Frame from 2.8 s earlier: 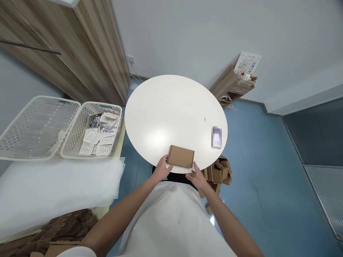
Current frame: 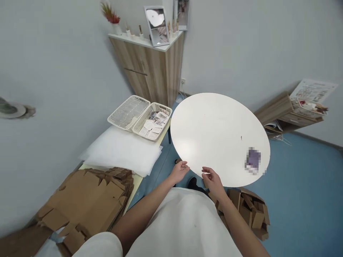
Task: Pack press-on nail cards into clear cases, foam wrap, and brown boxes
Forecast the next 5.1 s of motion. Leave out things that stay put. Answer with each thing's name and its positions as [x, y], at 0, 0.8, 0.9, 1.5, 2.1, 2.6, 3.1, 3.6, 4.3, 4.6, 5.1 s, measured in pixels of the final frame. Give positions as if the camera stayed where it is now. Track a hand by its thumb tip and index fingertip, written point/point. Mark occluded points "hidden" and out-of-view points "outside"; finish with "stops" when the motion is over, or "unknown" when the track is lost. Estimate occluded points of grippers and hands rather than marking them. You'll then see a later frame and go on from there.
white card of pink press-on nails: [149, 125] [149, 125] [149, 125] [149, 125] [149, 125] [149, 127] [149, 127] [146, 124] [147, 131] [147, 129] [141, 129]
left hand: [190, 167]/[188, 164] [164, 156]/[163, 155] [163, 155]/[161, 154] [141, 159]/[142, 157] [144, 137]/[144, 136] [150, 128]/[149, 128] [149, 128]/[148, 128] [145, 125]/[142, 124] [143, 133]/[140, 131] [141, 129]/[139, 127] [137, 131]/[133, 130]
right hand: [204, 174]/[202, 169] [174, 154]/[173, 151] [173, 152]/[172, 150] [151, 159]/[151, 155] [153, 133]/[153, 132] [152, 129]/[150, 127] [151, 129]/[150, 127] [149, 124]/[148, 122] [151, 132]/[152, 128] [153, 129]/[151, 127] [153, 132]/[155, 123]

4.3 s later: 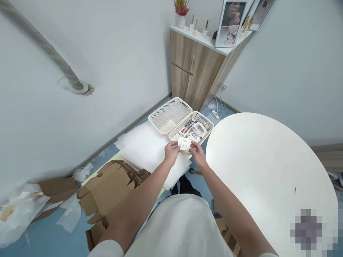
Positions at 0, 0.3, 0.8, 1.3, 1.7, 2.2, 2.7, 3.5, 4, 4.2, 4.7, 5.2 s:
white card of pink press-on nails: [184, 143] [184, 139] [179, 139] [226, 176] [265, 210] [293, 228] [294, 224] [283, 215] [251, 188] [234, 175] [218, 164] [217, 162]
left hand: [181, 146]/[178, 142] [181, 142]/[178, 137] [176, 142]/[173, 138] [218, 173]/[219, 175] [255, 210]/[249, 213] [283, 217]/[274, 220] [279, 213]/[276, 219] [271, 219]/[274, 200] [243, 194]/[244, 176] [229, 181]/[228, 164] [213, 169]/[213, 159] [209, 170]/[210, 157]
right hand: [191, 148]/[191, 142] [192, 144]/[189, 139] [190, 146]/[193, 136] [234, 181]/[229, 176] [280, 218]/[268, 204] [304, 225]/[289, 212] [299, 221]/[288, 211] [287, 214]/[277, 202] [254, 197]/[253, 183] [233, 186]/[237, 173] [217, 173]/[222, 164] [215, 171]/[220, 161]

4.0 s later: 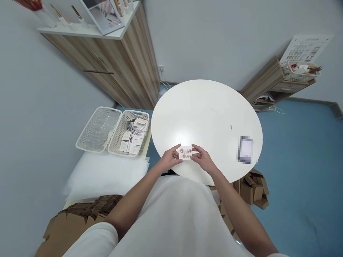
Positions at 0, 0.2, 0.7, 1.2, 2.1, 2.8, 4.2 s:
white card of pink press-on nails: [185, 153] [175, 149] [167, 147] [165, 147] [164, 134] stops
left hand: [183, 161]/[182, 145] [174, 156]/[171, 142] [165, 153]/[163, 144] [163, 156]/[160, 144] [160, 147]/[160, 139] [162, 151]/[161, 143] [118, 204]/[119, 192]
right hand: [192, 157]/[192, 145] [180, 158]/[181, 144] [171, 153]/[173, 143] [169, 153]/[171, 142] [163, 149]/[163, 142] [168, 151]/[169, 140] [143, 189]/[131, 184]

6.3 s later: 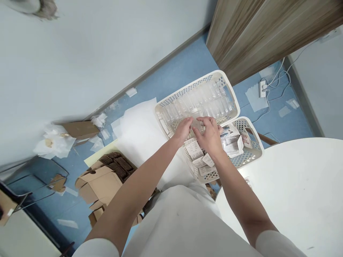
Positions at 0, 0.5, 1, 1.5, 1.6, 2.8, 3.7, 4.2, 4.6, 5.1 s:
clear hinged plastic case: [197, 126] [191, 159] outside outside outside outside outside outside outside outside
left hand: [192, 118]/[194, 122] [187, 166]/[182, 145] outside/[204, 244] outside outside outside outside outside outside outside
right hand: [196, 127]/[198, 119] [202, 174]/[203, 161] outside outside outside outside outside outside outside outside

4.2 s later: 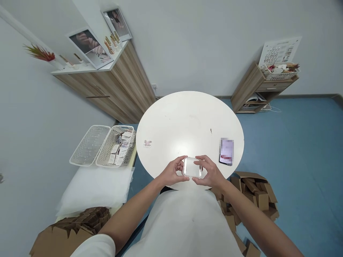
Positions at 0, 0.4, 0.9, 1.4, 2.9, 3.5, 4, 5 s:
clear hinged plastic case: [192, 167] [193, 169] [194, 171] [193, 166] [186, 165] [186, 156] stops
left hand: [190, 180]/[190, 157] [191, 182]/[191, 159] [191, 184]/[191, 161] [190, 177]/[192, 161] [181, 174]/[179, 168] [181, 171]/[178, 164] [181, 171]/[179, 163] [155, 166]/[154, 161]
right hand: [195, 180]/[194, 164] [196, 183]/[195, 167] [197, 186]/[195, 169] [194, 177]/[194, 162] [189, 175]/[192, 167] [188, 170]/[190, 164] [187, 170]/[190, 163] [189, 171]/[190, 170]

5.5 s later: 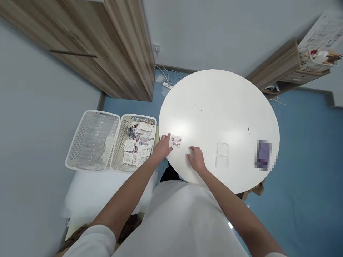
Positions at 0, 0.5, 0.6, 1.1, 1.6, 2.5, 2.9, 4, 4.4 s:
white card of pink press-on nails: [176, 141] [177, 142] [179, 144] [195, 157] [221, 167] [220, 161] [221, 161] [224, 192] [231, 205]
clear hinged plastic case: [222, 158] [222, 158] [222, 158] [222, 158] [222, 158] [222, 158] [222, 156] [227, 188] [235, 203]
left hand: [172, 148]/[171, 135] [172, 148]/[175, 137] [173, 149]/[176, 138] [189, 162]/[192, 149] [215, 172]/[217, 160] [213, 166]/[217, 155] [215, 167]/[215, 155] [219, 191]/[215, 182] [227, 205]/[220, 193]
right hand: [189, 155]/[189, 148] [182, 150]/[182, 138] [182, 151]/[184, 139] [198, 164]/[201, 150] [223, 173]/[224, 160] [221, 168]/[222, 156] [221, 169]/[223, 155] [231, 197]/[232, 184] [250, 205]/[240, 191]

